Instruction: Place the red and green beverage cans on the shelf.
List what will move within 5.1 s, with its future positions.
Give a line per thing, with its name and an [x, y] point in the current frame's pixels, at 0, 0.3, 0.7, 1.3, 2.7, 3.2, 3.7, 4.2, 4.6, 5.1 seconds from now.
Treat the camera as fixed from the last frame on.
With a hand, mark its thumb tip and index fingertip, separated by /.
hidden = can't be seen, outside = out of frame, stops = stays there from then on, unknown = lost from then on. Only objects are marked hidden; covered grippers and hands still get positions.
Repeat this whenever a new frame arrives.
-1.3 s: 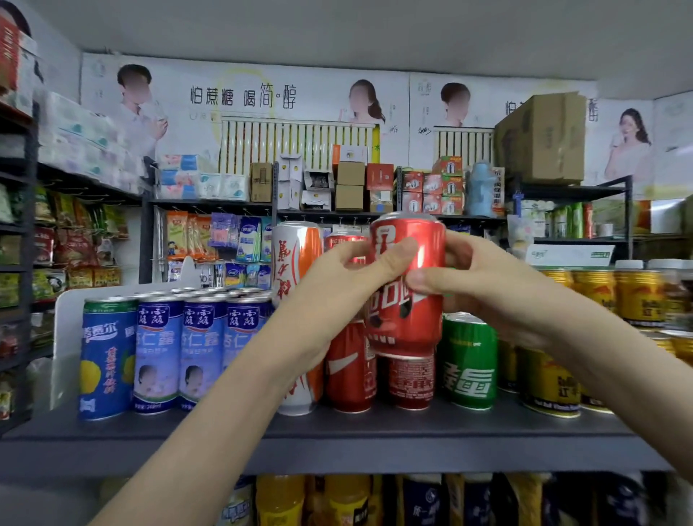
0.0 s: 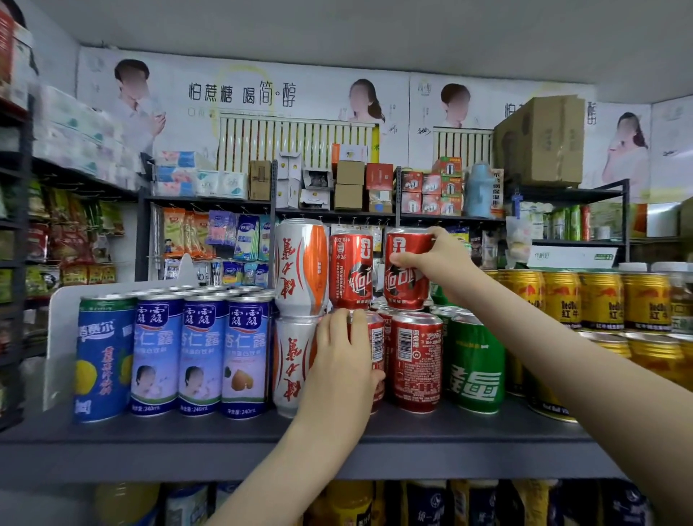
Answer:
green soda can: hidden hidden hidden hidden hidden hidden hidden hidden outside [608, 417]
left hand: [380, 403]/[357, 331] [381, 392]/[362, 322] [382, 367]/[362, 303] [376, 388]/[356, 320] unknown
right hand: [388, 258]/[412, 239] [384, 259]/[408, 230] [380, 274]/[402, 231] [387, 284]/[416, 226] unknown

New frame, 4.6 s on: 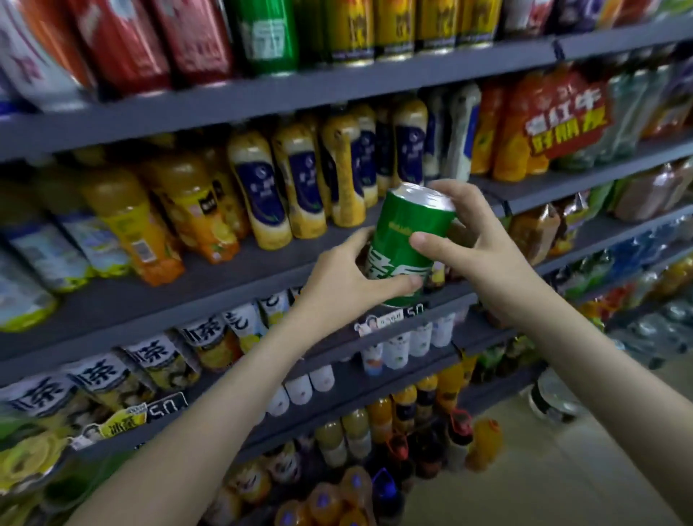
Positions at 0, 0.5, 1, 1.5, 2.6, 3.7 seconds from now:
green soda can: [408, 244] outside outside outside outside outside
left hand: [426, 280]/[400, 231] [349, 47]/outside outside outside outside [279, 10]/outside
right hand: [412, 235]/[421, 189] outside outside outside outside outside

